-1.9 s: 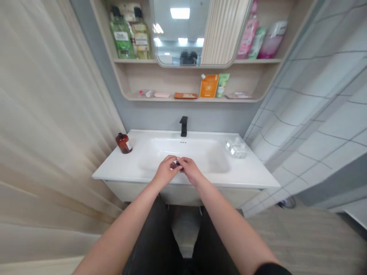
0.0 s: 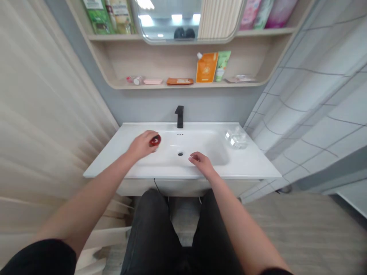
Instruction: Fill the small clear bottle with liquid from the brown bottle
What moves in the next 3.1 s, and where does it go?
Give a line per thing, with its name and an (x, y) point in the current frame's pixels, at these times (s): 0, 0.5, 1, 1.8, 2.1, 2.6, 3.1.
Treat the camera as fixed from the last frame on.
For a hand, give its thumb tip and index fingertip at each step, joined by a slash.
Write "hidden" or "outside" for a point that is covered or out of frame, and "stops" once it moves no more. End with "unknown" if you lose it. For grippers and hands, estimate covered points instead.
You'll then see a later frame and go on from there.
brown bottle with white label: (155, 141) (187, 152) stops
small black bottle cap: (167, 144) (185, 149) (180, 148) (182, 147) stops
left hand: (155, 146)/(157, 135) (189, 155)/(188, 146) (186, 149)/(182, 148) (185, 148)/(184, 143) (183, 149)/(182, 142) (185, 148)/(183, 146) (183, 146)/(183, 144)
right hand: (189, 159)/(190, 157) (184, 159)/(185, 147) (184, 161)/(187, 150) stops

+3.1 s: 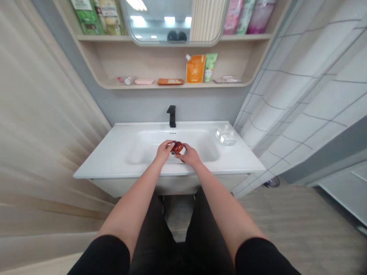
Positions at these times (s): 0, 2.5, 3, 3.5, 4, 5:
brown bottle with white label: (179, 148) (243, 144) stops
small black bottle cap: (174, 144) (249, 134) stops
small clear square bottle: (228, 139) (223, 141) (186, 167) (181, 186) (185, 202) (181, 209)
white pump top with tube: (218, 133) (217, 133) (205, 149) (184, 174) (181, 191) (175, 198)
left hand: (175, 143)/(174, 142) (162, 155)/(158, 162) (181, 177)/(179, 152) (177, 190)/(174, 172) (187, 200)/(189, 186) (180, 210)/(175, 189)
right hand: (175, 155)/(181, 146) (224, 134)/(226, 136) (191, 160)/(191, 157) (175, 194)/(181, 170) (175, 216)/(181, 184) (171, 232)/(176, 193)

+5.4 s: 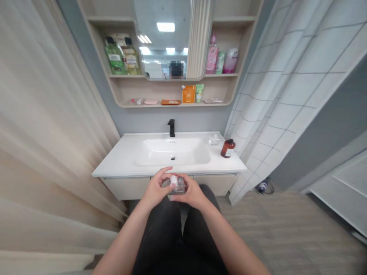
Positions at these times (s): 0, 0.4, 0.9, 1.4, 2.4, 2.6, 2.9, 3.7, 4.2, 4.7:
small clear square bottle: (178, 186) (178, 186) (178, 186) (176, 186) (184, 159) (184, 158) (184, 159) (183, 159) (174, 159) (115, 162)
white pump top with tube: (173, 180) (173, 179) (171, 174) (168, 175) hidden hidden hidden hidden hidden hidden
left hand: (176, 185)/(173, 169) (177, 183)/(174, 172) (172, 178)/(171, 170) (170, 178)/(168, 171) unknown
right hand: (170, 201)/(174, 178) (172, 200)/(176, 178) (172, 198)/(177, 178) (171, 197)/(175, 178) (180, 164)/(184, 155) (180, 162)/(185, 154) (181, 163)/(185, 155) (181, 164)/(183, 155) (183, 162)/(183, 153) (183, 156)/(183, 156)

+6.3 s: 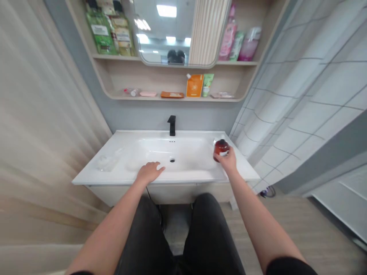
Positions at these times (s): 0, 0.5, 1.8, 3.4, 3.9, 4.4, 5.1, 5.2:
brown bottle with white label: (221, 150) (178, 158) (177, 157) (178, 156) (178, 155) (180, 155) stops
small black bottle cap: (222, 142) (171, 157) (170, 154) hidden (124, 151) stops
small clear square bottle: (105, 164) (105, 164) (105, 164) (105, 164) (105, 164) (106, 160) (151, 148) (160, 148)
left hand: (164, 167)/(160, 165) (172, 157)/(173, 155) (170, 155)/(171, 154) unknown
right hand: (215, 153)/(224, 147) (181, 164)/(178, 153) (179, 164)/(177, 152) (179, 163)/(179, 151) (179, 162)/(180, 151) (178, 161)/(182, 150) (182, 163)/(182, 151) (183, 163)/(182, 152)

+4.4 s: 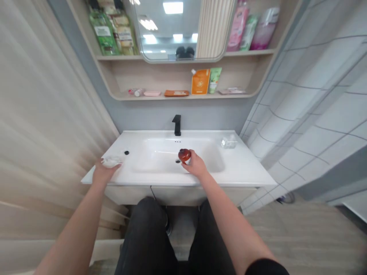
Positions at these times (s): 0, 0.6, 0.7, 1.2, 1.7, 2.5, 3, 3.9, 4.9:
small clear square bottle: (111, 161) (155, 150) (164, 150) (172, 154) stops
left hand: (121, 165)/(105, 162) (160, 154)/(151, 146) (169, 155)/(160, 147) (175, 159)/(170, 150) (173, 161)/(172, 149) (170, 158)/(174, 148) (168, 158)/(175, 148) stops

